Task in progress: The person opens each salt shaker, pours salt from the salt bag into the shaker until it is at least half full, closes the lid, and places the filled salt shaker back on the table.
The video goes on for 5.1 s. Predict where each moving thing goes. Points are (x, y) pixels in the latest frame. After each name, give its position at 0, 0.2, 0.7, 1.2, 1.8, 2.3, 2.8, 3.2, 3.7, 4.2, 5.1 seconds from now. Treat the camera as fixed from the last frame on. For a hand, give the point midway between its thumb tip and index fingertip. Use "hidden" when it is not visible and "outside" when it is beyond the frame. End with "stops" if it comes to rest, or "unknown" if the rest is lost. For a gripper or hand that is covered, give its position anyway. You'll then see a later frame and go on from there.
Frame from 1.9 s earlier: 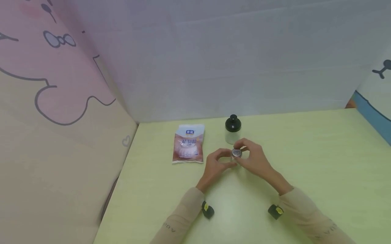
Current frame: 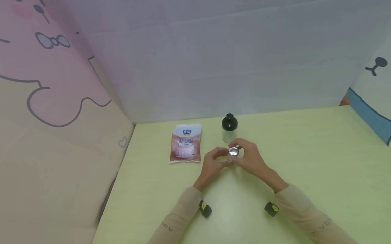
silver metal shaker lid: (233, 152) (234, 152) (237, 151) (244, 154) (253, 162) (264, 174) (268, 182) stops
left hand: (231, 156) (231, 156) (230, 156) (230, 156) (230, 156) (230, 156) (230, 156) (224, 149) (220, 136) (222, 128) (228, 127)
right hand: (229, 152) (229, 153) (234, 151) (241, 154) (249, 162) (260, 174) (263, 183) (266, 164) (259, 137) (243, 122) (229, 122)

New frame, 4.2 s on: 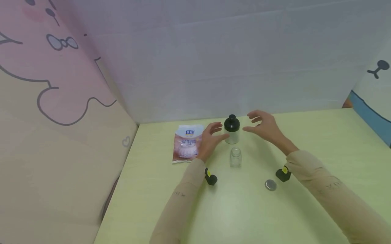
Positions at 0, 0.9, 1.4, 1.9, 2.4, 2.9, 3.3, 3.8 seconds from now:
right hand: (245, 122) (231, 122) (229, 120) (230, 119) (228, 119) stops

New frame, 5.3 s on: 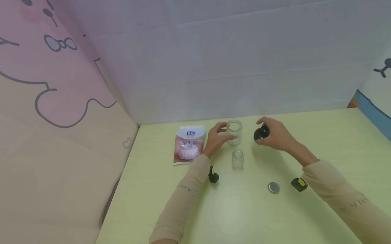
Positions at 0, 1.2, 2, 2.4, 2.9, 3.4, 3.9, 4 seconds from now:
black jar lid with knob: (261, 133) (271, 164) stops
left hand: (231, 130) (227, 129) (204, 123) (195, 124) (192, 127) (190, 126) (186, 126) (186, 127)
right hand: (256, 133) (264, 157) (232, 151) (206, 163) (198, 157) stops

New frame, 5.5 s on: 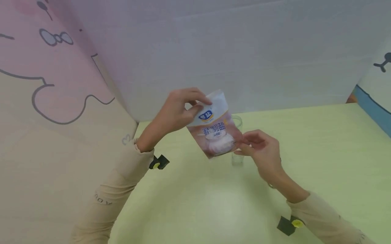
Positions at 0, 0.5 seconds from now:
white and brown salt bag: (213, 126) (236, 122)
left hand: (203, 106) (216, 106)
right hand: (238, 141) (264, 131)

